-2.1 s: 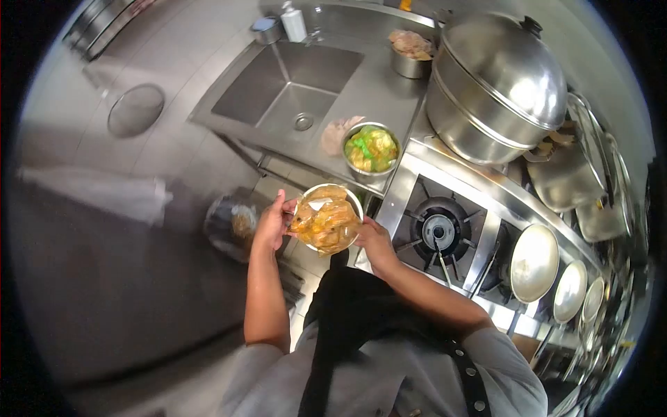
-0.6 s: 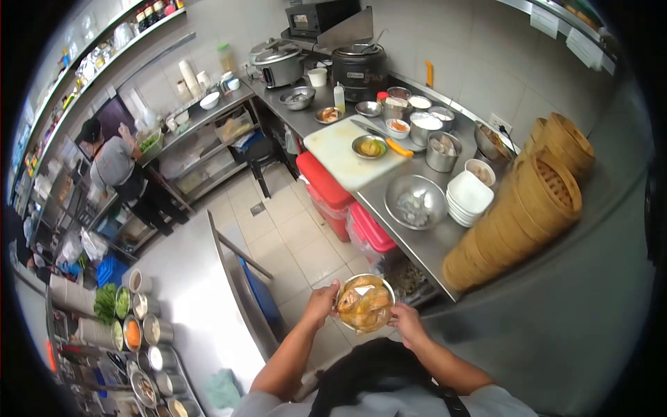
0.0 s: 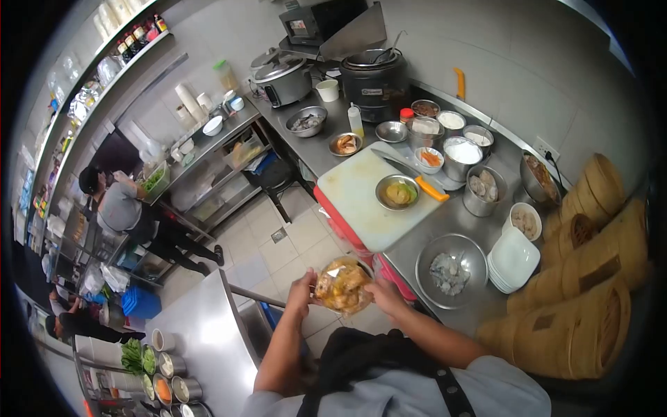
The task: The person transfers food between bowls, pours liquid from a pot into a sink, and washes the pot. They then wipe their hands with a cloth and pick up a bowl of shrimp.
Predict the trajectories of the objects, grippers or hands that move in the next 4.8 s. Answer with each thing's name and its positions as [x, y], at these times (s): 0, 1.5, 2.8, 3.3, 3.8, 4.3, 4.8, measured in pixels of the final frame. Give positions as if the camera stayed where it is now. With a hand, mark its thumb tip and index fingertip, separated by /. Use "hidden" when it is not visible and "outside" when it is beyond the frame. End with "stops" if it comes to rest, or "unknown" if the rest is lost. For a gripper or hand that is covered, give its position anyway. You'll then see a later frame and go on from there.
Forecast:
shallow steel bowl of wrapped chicken: [344, 286] [303, 145] [325, 151] stops
left hand: [310, 266]/[320, 276] [292, 139]/[300, 148] [297, 206]/[297, 212] [360, 290]/[362, 287] [429, 397]/[429, 393] outside unknown
right hand: [367, 285]/[367, 288] [345, 144]/[350, 153] [364, 278]/[367, 283] outside outside unknown

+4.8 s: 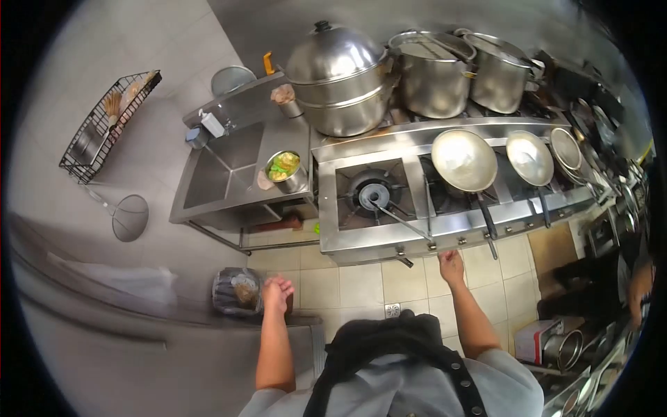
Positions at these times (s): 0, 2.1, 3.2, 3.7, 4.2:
steel pot of cabbage rolls: [285, 169] [452, 293] outside outside hidden
long metal tongs: [404, 222] outside hidden hidden hidden
left hand: [278, 272]/[279, 272] [463, 288]/[460, 270] outside unknown
right hand: [442, 249]/[444, 252] outside outside unknown

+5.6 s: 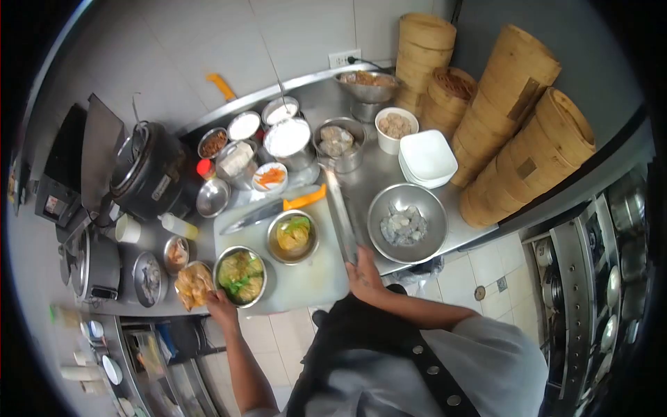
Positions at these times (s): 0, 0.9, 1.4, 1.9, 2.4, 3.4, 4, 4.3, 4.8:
steel pot of cabbage rolls: [240, 276] [242, 276] [243, 274] [252, 207] [308, 87] [323, 108] stops
long metal tongs: [342, 217] [339, 231] stops
wide steel bowl of marinated meat: [367, 83] [367, 83] [367, 83] [367, 83] [367, 83] [367, 83] [367, 81] [368, 83] [363, 108]
left hand: [217, 288]/[220, 296] [224, 293]/[223, 299] [220, 288]/[216, 282] [224, 228]/[220, 219] [307, 104]/[307, 103] [312, 95]/[322, 105] [254, 187]/[263, 186] [231, 281]/[238, 275] [241, 277]/[244, 273]
right hand: [350, 261]/[354, 243] [341, 263]/[354, 249] [261, 264]/[265, 260] [279, 180]/[281, 178] [313, 58]/[309, 59] [326, 77]/[324, 77] [375, 76]/[374, 98] [377, 87]/[371, 92] [383, 121]/[377, 125]

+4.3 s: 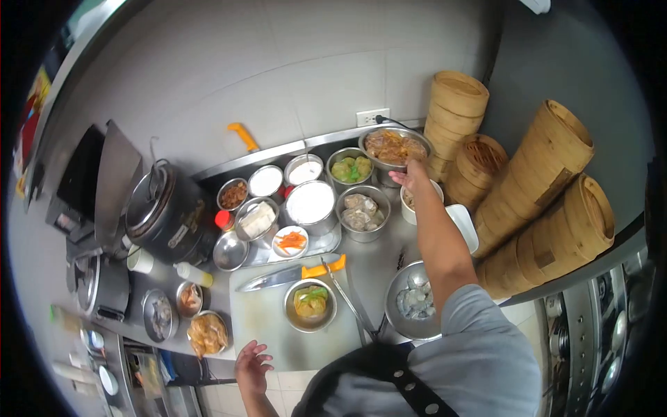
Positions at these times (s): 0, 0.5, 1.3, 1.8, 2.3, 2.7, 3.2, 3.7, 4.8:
wide steel bowl of marinated meat: [395, 147] [390, 180] [366, 203] stops
deep steel pot with chicken and broth: [388, 174] [388, 174] [388, 174] [395, 157] [398, 136] [345, 140] [261, 348] [260, 343] [265, 341]
wrapped chicken portion: hidden hidden hidden hidden hidden hidden [263, 350] [261, 347] [286, 313]
left hand: [248, 348]/[255, 340] [258, 345]/[261, 340] [260, 352]/[261, 349] [267, 371]/[267, 369] [276, 368]/[272, 365] [270, 361]/[266, 356] [230, 362]/[232, 360] [239, 359]/[241, 368] [241, 357]/[241, 365]
right hand: [406, 156]/[398, 160] [410, 200]/[403, 202] [416, 158]/[421, 163] [415, 159]/[417, 162] [412, 138]/[415, 146] [378, 142]/[383, 147] [271, 339]/[280, 336] [266, 348]/[257, 338] [266, 352]/[259, 341]

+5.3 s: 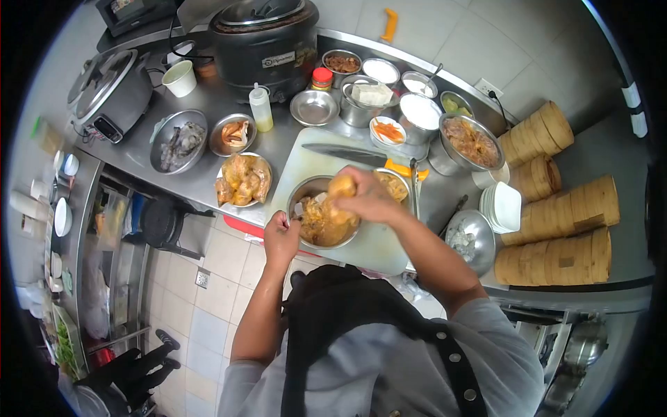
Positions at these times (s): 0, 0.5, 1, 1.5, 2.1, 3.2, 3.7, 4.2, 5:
wrapped chicken portion: [341, 194] [374, 194] [380, 199] [380, 199] hidden hidden hidden hidden hidden
wrapped chicken portion: hidden [330, 206] [322, 213] [318, 217] [341, 210] [380, 203] [380, 200] [402, 199] [399, 198]
left hand: [294, 218]/[287, 228] [294, 218]/[289, 227] [294, 218]/[290, 227] [293, 216]/[287, 226] [296, 214]/[289, 223] [294, 213]/[291, 220] [298, 214]/[295, 223] [367, 204]/[371, 180] [374, 194]/[381, 182]
right hand: [337, 201]/[339, 185] [368, 205]/[368, 184] [335, 217]/[325, 193] [331, 218]/[322, 205] [354, 206]/[340, 196] [383, 200]/[370, 187] [371, 206]/[365, 187] [409, 211]/[420, 194] [406, 209]/[411, 201]

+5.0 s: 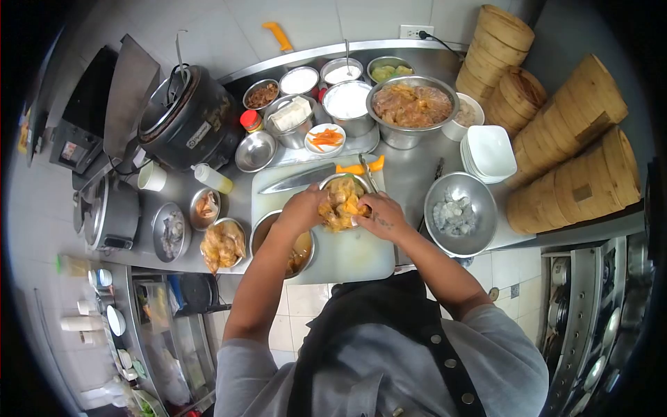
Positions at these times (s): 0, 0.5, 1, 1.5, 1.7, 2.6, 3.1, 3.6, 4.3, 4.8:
deep steel pot with chicken and broth: [282, 244] [282, 244] [282, 244] [282, 245] [281, 244] [286, 242] [286, 244] [286, 244] [305, 261] [472, 327]
wrapped chicken portion: [295, 256] [295, 256] [295, 256] [290, 251] [296, 250] [283, 246] [308, 188] [342, 198] stops
left hand: [321, 215]/[323, 201] [325, 223]/[320, 204] [304, 213]/[296, 196] [253, 260]/[254, 257] [253, 259]/[252, 254] [257, 256]/[253, 250] [257, 255]/[255, 250] [258, 254]/[256, 251] [270, 258]/[263, 265] [467, 316]/[465, 319]
right hand: [357, 216]/[363, 204] [340, 188]/[346, 172] [335, 185]/[341, 174] [278, 251]/[276, 237] [283, 261]/[279, 245] [268, 249]/[269, 231] [300, 196]/[299, 179] [349, 218]/[339, 204] [406, 312]/[413, 303] [493, 372]/[502, 370]

